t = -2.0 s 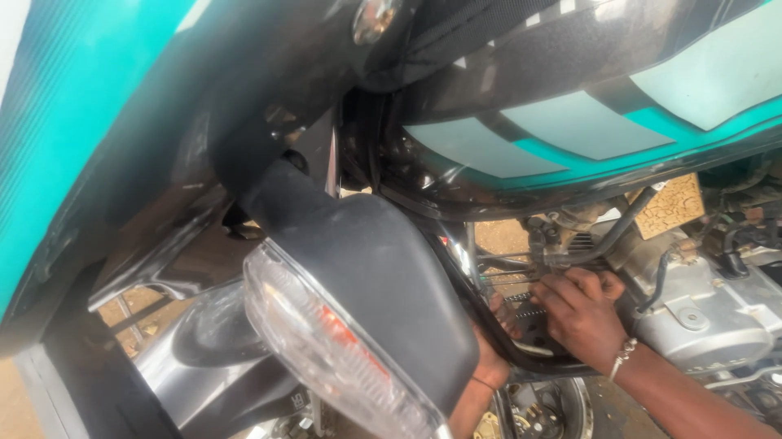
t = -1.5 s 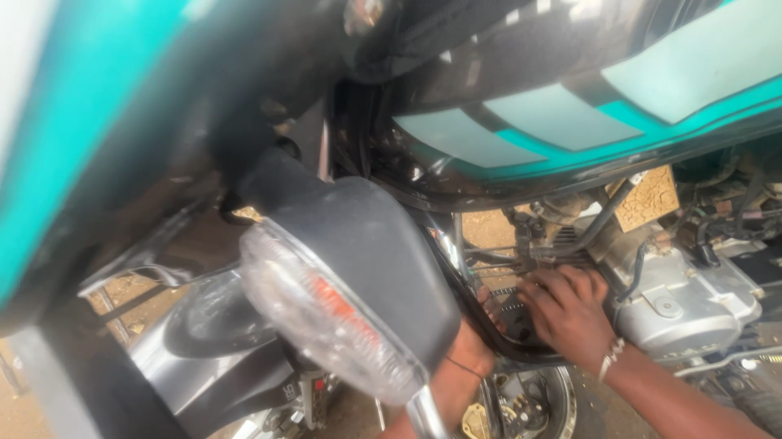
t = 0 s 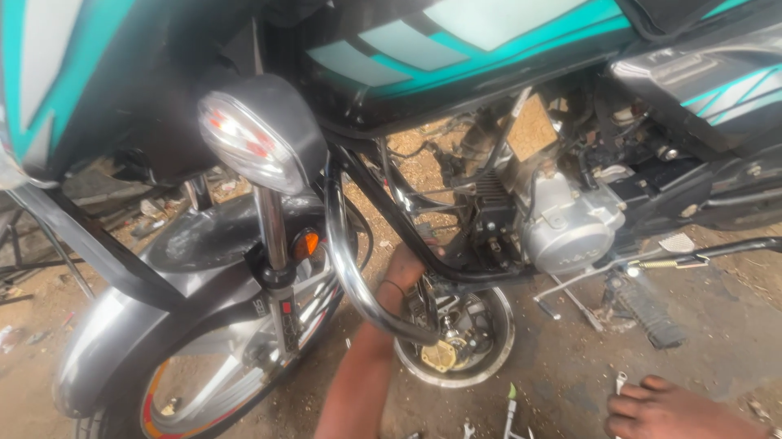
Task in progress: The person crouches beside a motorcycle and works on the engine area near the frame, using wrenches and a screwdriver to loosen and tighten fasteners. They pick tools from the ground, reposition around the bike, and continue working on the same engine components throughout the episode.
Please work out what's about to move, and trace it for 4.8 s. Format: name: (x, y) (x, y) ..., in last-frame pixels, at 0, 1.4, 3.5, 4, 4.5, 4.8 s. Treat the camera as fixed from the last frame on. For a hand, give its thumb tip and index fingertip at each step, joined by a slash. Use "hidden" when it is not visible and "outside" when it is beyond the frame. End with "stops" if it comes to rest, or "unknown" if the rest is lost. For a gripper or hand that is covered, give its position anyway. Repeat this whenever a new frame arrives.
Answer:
red-handled T wrench: hidden hidden outside outside (597, 363) (581, 374)
silver ring spanner: (620, 388) (593, 398) stops
left hand: (442, 250)/(435, 242) (422, 351)/(422, 344) (375, 288)/(393, 293) (379, 272)/(410, 302) (408, 293)/(400, 300) (400, 299)/(402, 298)
right hand: outside/(626, 430) outside outside unknown

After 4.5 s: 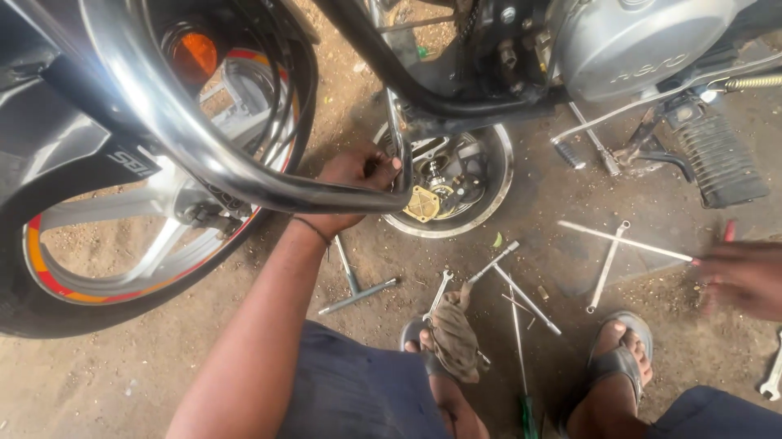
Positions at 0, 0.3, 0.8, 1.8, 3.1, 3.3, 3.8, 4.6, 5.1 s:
red-handled T wrench: (654, 249) (664, 276) stops
silver T-handle socket wrench: (516, 288) (516, 288) (507, 285) (576, 60) (583, 32) (599, 46) (570, 11) (509, 72) (569, 101)
left hand: (398, 164)/(387, 173) (388, 171)/(392, 169) (407, 242)/(412, 237) (508, 70)/(538, 88) (510, 40)/(550, 67) (519, 46)/(555, 74) (499, 23)/(541, 50) (543, 70)/(576, 67) (542, 41)/(572, 37)
right hand: (751, 277)/(720, 258) (480, 311)/(461, 304) (515, 306)/(525, 291) outside outside outside outside (529, 44)/outside (584, 50)/(580, 41)

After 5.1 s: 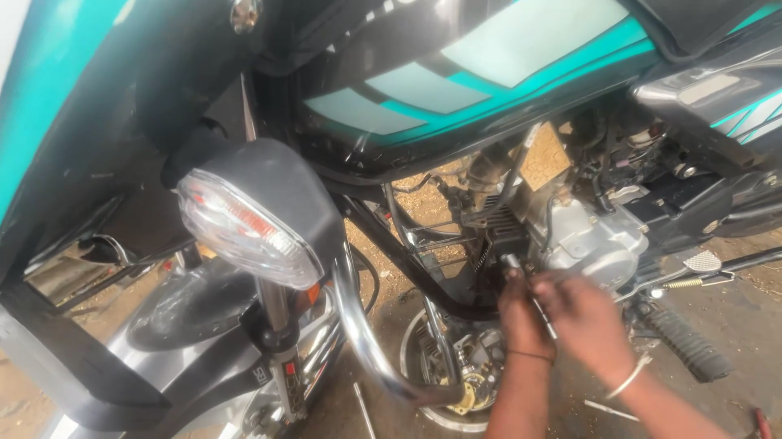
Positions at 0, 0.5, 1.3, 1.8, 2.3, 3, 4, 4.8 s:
silver T-handle socket wrench: (538, 307) (546, 282) (503, 317) hidden hidden hidden hidden hidden
small engine bolt: hidden hidden (503, 260) (496, 259) (489, 257) (484, 264) (479, 274) hidden
left hand: (511, 270)/(527, 268) (509, 272)/(529, 283) (494, 290)/(511, 278) (494, 255)/(499, 259) (488, 261)/(502, 260) (484, 266)/(499, 264) (479, 277)/(487, 273) (472, 257)/(483, 264)
right hand: (536, 289)/(533, 282) (554, 270)/(548, 267) (507, 348)/(488, 326) outside unknown

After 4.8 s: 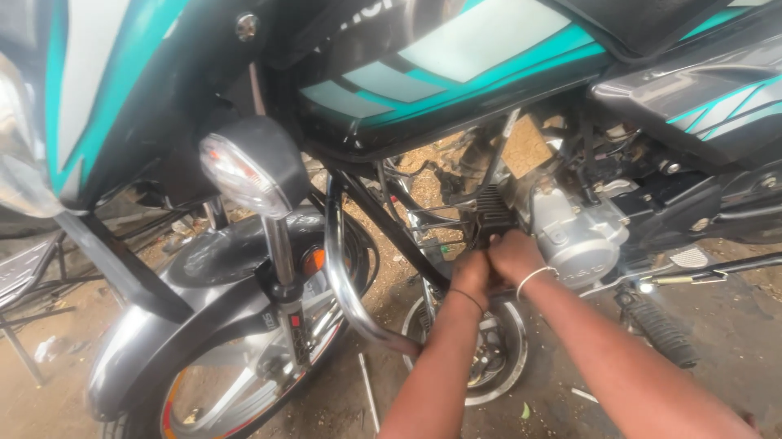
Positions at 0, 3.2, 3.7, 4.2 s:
right hand: (493, 239)/(503, 253) (469, 267)/(484, 256) (475, 252)/(487, 257) (483, 256)/(493, 247)

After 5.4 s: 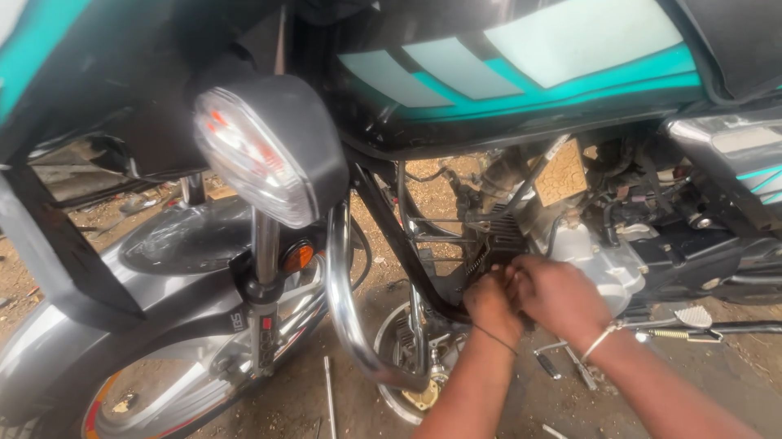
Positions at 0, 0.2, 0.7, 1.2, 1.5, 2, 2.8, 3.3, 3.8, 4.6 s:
thin metal pick: hidden hidden hidden outside outside outside outside outside (515, 431) (496, 277)
left hand: (499, 269)/(506, 267) (499, 269)/(508, 268) (502, 265)/(510, 269) (486, 320)/(495, 315) (463, 412)/(463, 404) (446, 382)/(449, 365) (397, 355)/(390, 349) (455, 328)/(451, 323) (463, 333)/(457, 330) (470, 314)/(472, 284)
right hand: (523, 279)/(518, 266) (533, 282)/(527, 270) (537, 299)/(533, 288) (562, 296)/(559, 282) (556, 310)/(554, 292) (544, 323)/(543, 303) (532, 426)/(526, 399) outside outside (503, 275)/(500, 272)

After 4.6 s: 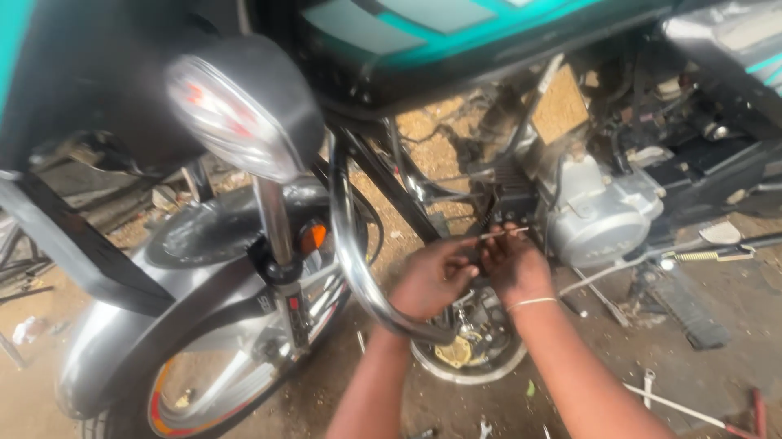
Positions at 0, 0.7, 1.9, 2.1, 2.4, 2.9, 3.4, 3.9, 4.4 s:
left hand: (479, 272)/(478, 242) (476, 266)/(484, 249) (477, 249)/(466, 240) (479, 252)/(464, 243) (479, 256)/(478, 240) (483, 255)/(476, 248) (483, 247)/(478, 220) (477, 257)/(463, 241) (479, 259)/(482, 228)
right hand: (512, 231)/(508, 228) (505, 236)/(499, 236) (504, 231)/(499, 238) (504, 231)/(497, 238) stops

